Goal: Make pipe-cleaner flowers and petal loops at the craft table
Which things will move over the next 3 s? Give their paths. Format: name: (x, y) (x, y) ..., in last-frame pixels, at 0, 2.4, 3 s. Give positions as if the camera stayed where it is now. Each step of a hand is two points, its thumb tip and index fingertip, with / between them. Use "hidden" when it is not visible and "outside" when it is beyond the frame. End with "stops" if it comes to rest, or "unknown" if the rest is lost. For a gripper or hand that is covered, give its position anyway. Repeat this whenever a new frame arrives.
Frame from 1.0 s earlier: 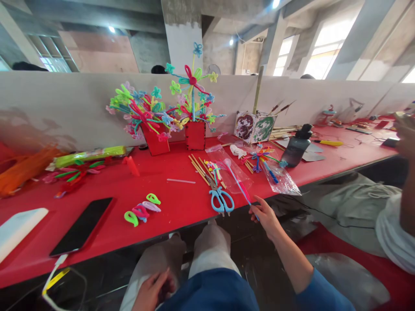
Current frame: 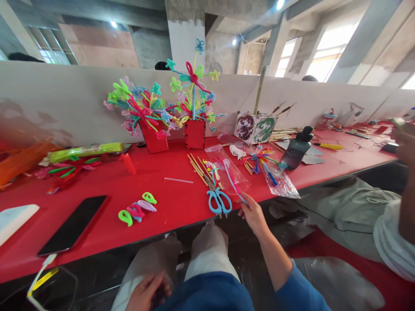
light blue pipe cleaner: (234, 186) hidden (197, 183)
left hand: (166, 271)/(168, 285) (218, 219)/(216, 204) (144, 296)/(153, 278)

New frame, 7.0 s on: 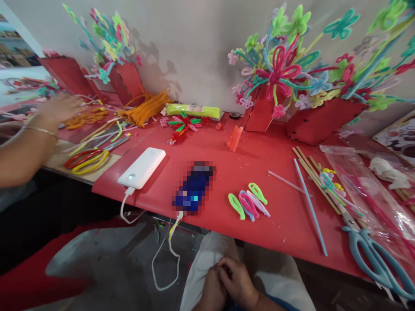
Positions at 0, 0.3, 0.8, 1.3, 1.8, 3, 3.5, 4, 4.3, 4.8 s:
smartphone in red case: (194, 187) (194, 187) (194, 187) (194, 187) (195, 186) (195, 206) stops
white charging cable with yellow tie: (172, 232) (172, 232) (172, 232) (172, 232) (172, 232) (172, 232) (172, 232) (172, 232) (172, 232) (176, 263)
left hand: (230, 272)/(237, 277) (229, 273)/(236, 276) (231, 277)/(238, 278) (192, 220)/(169, 195) (198, 206)/(184, 183) (147, 299)/(153, 291) (231, 293)/outside (155, 289)/outside (154, 224)/(168, 229) (174, 215)/(206, 227)
right hand: (222, 267)/(217, 271) (221, 268)/(217, 272) (221, 269)/(221, 281) (232, 284)/(231, 298) (239, 297)/(236, 310) (242, 268)/(241, 280) (222, 282)/(220, 294) (230, 263)/(228, 275) (232, 229)/(223, 225) (219, 219)/(209, 216)

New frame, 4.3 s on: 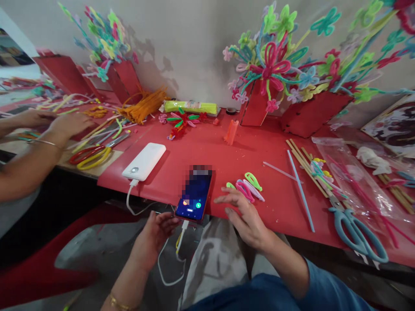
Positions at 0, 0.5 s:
left hand: (158, 211)/(171, 215) (176, 202)/(206, 211)
right hand: (229, 210)/(220, 206) (217, 203)/(208, 199)

